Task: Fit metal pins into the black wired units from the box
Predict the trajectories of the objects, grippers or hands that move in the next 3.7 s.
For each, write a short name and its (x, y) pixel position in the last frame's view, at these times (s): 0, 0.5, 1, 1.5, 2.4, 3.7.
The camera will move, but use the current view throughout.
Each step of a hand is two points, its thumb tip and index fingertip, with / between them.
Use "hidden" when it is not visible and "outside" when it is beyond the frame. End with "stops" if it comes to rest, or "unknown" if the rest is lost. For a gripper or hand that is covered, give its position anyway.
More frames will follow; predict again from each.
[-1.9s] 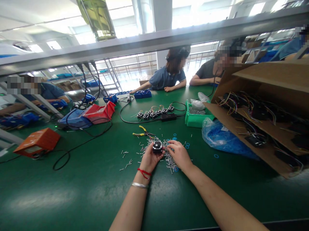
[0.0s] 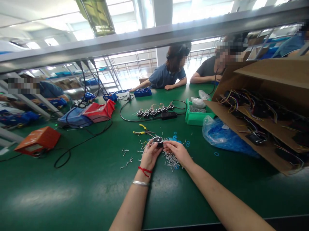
black wired unit: (158, 142) (160, 143) (155, 141) (158, 145) (160, 153) hidden
left hand: (157, 144)/(157, 140) (159, 145)/(157, 139) (151, 141)/(154, 140) (155, 142)/(161, 143) (159, 144)/(167, 152) unknown
right hand: (167, 144)/(164, 143) (167, 144)/(168, 146) (166, 154)/(167, 152) (168, 144)/(166, 146) (167, 147)/(165, 148) unknown

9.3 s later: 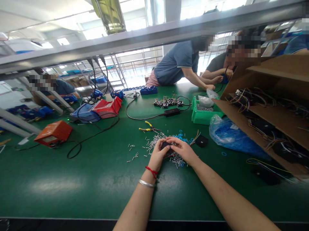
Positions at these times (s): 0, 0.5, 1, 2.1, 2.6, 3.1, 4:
black wired unit: (166, 147) (164, 147) (166, 144) (157, 141) (160, 141) (165, 144) (157, 141)
left hand: (169, 147)/(167, 141) (168, 146)/(166, 142) (163, 142)/(165, 138) (155, 140)/(158, 139) (158, 141)/(160, 139) (162, 142)/(168, 141) (155, 140)/(161, 139)
right hand: (171, 146)/(168, 143) (172, 145)/(166, 142) (169, 150)/(166, 139) (175, 150)/(175, 151) (173, 151)/(173, 151) (175, 142)/(174, 141) (173, 150)/(171, 148)

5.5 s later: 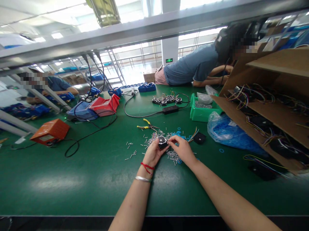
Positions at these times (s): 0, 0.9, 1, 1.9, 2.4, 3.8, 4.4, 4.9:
black wired unit: (163, 142) (154, 139) (154, 139) (158, 138) (159, 138) (162, 139) (163, 139) (158, 139)
left hand: (159, 140)/(161, 139) (149, 137)/(153, 137) (150, 137)/(153, 137) (156, 139)/(157, 137) (157, 139)/(158, 137) (160, 141)/(160, 136) (160, 141)/(160, 136) (154, 138)/(158, 136)
right hand: (170, 142)/(169, 142) (168, 151)/(168, 151) (168, 152)/(168, 152) (166, 154)/(167, 153) (169, 145)/(168, 147) (167, 144)/(168, 144) (167, 145)/(169, 147) (169, 151)/(169, 151)

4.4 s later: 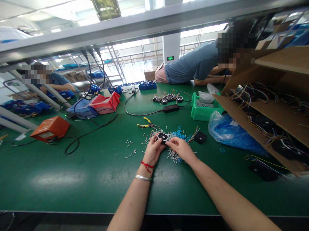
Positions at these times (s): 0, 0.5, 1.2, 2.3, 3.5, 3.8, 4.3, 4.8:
black wired unit: (163, 138) (158, 137) (160, 142) (162, 150) (162, 145) (164, 142) (156, 104) (156, 105)
left hand: (160, 140)/(160, 134) (154, 137)/(158, 135) (157, 138)/(165, 140) (162, 141)/(172, 153) (159, 138)/(168, 144) (156, 137)/(163, 137) (150, 138)/(159, 140) (155, 139)/(159, 139)
right hand: (167, 144)/(170, 146) (169, 150)/(170, 150) (172, 140)/(169, 139) (169, 142)/(167, 142) (169, 142)/(165, 140) (161, 148)/(162, 136) (154, 107)/(156, 104) (174, 113)/(173, 109)

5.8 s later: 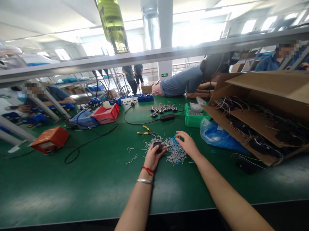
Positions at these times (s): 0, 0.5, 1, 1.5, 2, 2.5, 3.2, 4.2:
black wired unit: (157, 147) (161, 146) (165, 146) (164, 145) (163, 145) (170, 146) (159, 141) (165, 143)
right hand: (176, 141)/(174, 139) (180, 140)/(179, 140) (170, 144)/(169, 144) (168, 146)/(166, 137) (166, 151)/(163, 139) (172, 141)/(172, 139) (175, 153)/(176, 153) (172, 144)/(171, 144)

